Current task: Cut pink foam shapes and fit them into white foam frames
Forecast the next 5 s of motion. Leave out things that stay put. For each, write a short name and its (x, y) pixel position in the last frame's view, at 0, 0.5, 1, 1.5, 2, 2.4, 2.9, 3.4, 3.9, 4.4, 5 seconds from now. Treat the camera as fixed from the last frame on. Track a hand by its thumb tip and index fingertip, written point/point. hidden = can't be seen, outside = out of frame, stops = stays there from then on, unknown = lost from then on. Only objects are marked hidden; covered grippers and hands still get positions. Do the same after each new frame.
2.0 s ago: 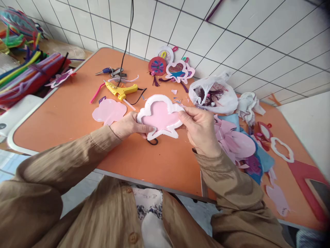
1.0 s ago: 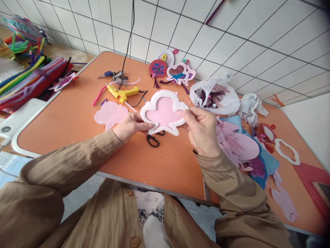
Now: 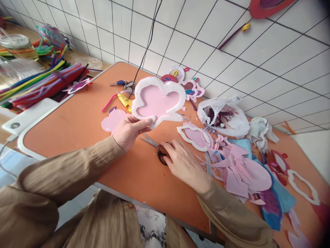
white cloud-shaped foam frame: (158, 101) (155, 101) (164, 107) (167, 110) (162, 105) (162, 103) (162, 103) (163, 102) (164, 105) (164, 104) (167, 109)
pink cloud-shaped foam piece: (157, 101) (154, 100) (164, 108) (167, 110) (161, 105) (161, 104) (161, 105) (162, 104) (163, 106) (164, 106) (167, 110)
black-handled scissors: (158, 148) (180, 151) (184, 151) (185, 153) (176, 155) (172, 156) (170, 155) (170, 155) (172, 157) (174, 156) (177, 156)
left hand: (156, 118)/(153, 119) (153, 116)/(150, 118) (160, 123)/(156, 123) (159, 124)/(155, 128) (157, 121)/(155, 123) (156, 120)/(154, 122) (157, 120)/(155, 122) (157, 120)/(155, 122) (157, 121)/(154, 122) (159, 119)/(154, 122) (164, 123)/(157, 125)
right hand: (166, 155)/(159, 146) (178, 167)/(168, 147) (184, 159)/(174, 154) (180, 162)/(173, 155) (170, 163)/(163, 155) (165, 164)/(165, 165) (164, 160)/(162, 163) (165, 162)/(159, 157) (165, 164)/(161, 157) (172, 166)/(165, 155) (172, 164)/(170, 164)

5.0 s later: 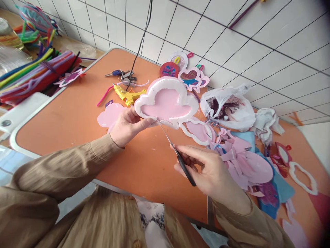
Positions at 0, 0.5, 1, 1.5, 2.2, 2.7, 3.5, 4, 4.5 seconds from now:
white cloud-shaped foam frame: (166, 103) (167, 104) (168, 106) (169, 107) (172, 113) (173, 116) (173, 120) (172, 122) (171, 123)
pink cloud-shaped foam piece: (166, 104) (167, 105) (168, 107) (169, 109) (171, 115) (172, 116) (172, 119) stops
black-handled scissors: (176, 152) (180, 151) (184, 152) (183, 150) (187, 148) (188, 149) (187, 152) (185, 150) (184, 150)
left hand: (162, 119)/(155, 121) (163, 121)/(156, 121) (159, 123)/(156, 122) (160, 124)/(156, 123) (161, 128)/(158, 126) (163, 130)/(158, 128) (164, 133)/(158, 128) (163, 136)/(157, 129) (163, 136)/(158, 129)
right hand: (172, 160)/(169, 160) (173, 158)/(168, 156) (180, 158)/(171, 147) (184, 156)/(172, 147) (196, 154)/(181, 142) (198, 155)/(181, 144) (188, 160)/(183, 161) (188, 158)/(176, 149) (192, 155)/(177, 148)

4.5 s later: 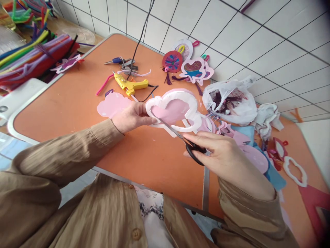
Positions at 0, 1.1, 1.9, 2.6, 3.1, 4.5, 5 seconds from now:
white cloud-shaped foam frame: (173, 113) (174, 115) (172, 112) (165, 96) (170, 110) (174, 114) (176, 116)
pink cloud-shaped foam piece: (172, 110) (173, 114) (172, 112) (164, 96) (170, 110) (173, 114) (175, 116)
black-handled scissors: (185, 141) (184, 140) (183, 138) (155, 147) (155, 141) (162, 134) (162, 134)
left hand: (164, 125)/(159, 119) (162, 125)/(156, 122) (164, 124)/(158, 119) (160, 112)/(155, 109) (164, 124)/(158, 119) (166, 131)/(160, 124) (168, 134)/(161, 124)
right hand: (192, 146)/(177, 139) (192, 145)/(178, 139) (192, 141)/(178, 134) (163, 150)/(158, 149) (155, 144)/(155, 141) (161, 132)/(155, 121) (162, 132)/(156, 123)

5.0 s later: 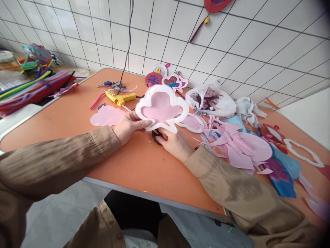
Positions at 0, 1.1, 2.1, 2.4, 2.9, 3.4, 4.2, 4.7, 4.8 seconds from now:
white cloud-shaped foam frame: (162, 108) (161, 105) (162, 110) (163, 111) (228, 88) (274, 129) (303, 159) stops
pink cloud-shaped foam piece: (161, 108) (159, 108) (161, 117) (161, 115) (157, 113) (155, 114) (140, 96) (133, 98) (132, 99)
black-handled scissors: (156, 135) hidden (156, 138) (156, 138) (156, 138) (156, 138) (159, 135) (165, 130) (165, 130)
left hand: (158, 124)/(152, 122) (157, 119)/(149, 125) (159, 124)/(151, 127) (158, 126)/(152, 128) (155, 126)/(153, 126) (157, 124)/(153, 127) (144, 106)/(141, 111) (140, 102)/(137, 110) (140, 101)/(136, 110)

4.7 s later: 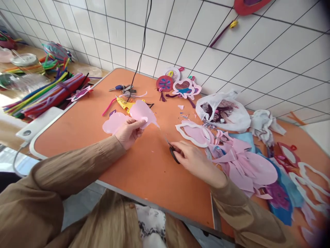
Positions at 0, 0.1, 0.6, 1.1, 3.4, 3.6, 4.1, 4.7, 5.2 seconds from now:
pink cloud-shaped foam piece: (143, 114) (142, 114) (142, 118) (151, 119) (174, 132) (178, 131) (170, 130) (167, 128) (157, 114)
black-handled scissors: (171, 147) (171, 147) (183, 146) (182, 129) (199, 128) (207, 125) (203, 126) (198, 128) (186, 136)
left hand: (150, 120)/(145, 123) (150, 120)/(145, 123) (151, 123)/(147, 122) (158, 132)/(153, 130) unknown
right hand: (174, 151)/(167, 147) (174, 149)/(168, 142) (187, 162)/(178, 154) (184, 134)/(177, 133) (181, 136)/(183, 130) (185, 135)/(186, 128) (184, 136)/(185, 128) (180, 136)/(184, 131) (191, 153)/(173, 147)

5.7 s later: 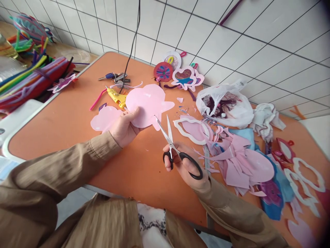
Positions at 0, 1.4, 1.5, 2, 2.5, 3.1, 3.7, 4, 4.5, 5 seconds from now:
pink cloud-shaped foam piece: (147, 105) (148, 110) (148, 108) (154, 114) (156, 130) (151, 126) (151, 133) (148, 104) (140, 109) (140, 106)
black-handled scissors: (172, 147) (171, 149) (171, 148) (180, 128) (181, 129) (183, 130) (179, 123) (181, 134) (171, 143) (169, 146)
left hand: (144, 106)/(144, 106) (153, 118)/(151, 104) (153, 119)/(150, 104) (160, 127)/(156, 119) (166, 136)/(163, 135) (156, 138)/(153, 128) (157, 149)/(158, 136) (157, 123)/(154, 123) (153, 118)/(150, 120) (152, 117)/(148, 118)
right hand: (182, 158)/(164, 151) (180, 162)/(162, 153) (179, 163)/(162, 154) (163, 138)/(174, 128) (161, 138)/(173, 129) (173, 141)/(178, 123) (170, 131)/(174, 122) (180, 145)/(171, 135) (173, 154)/(163, 146) (167, 156)/(159, 148)

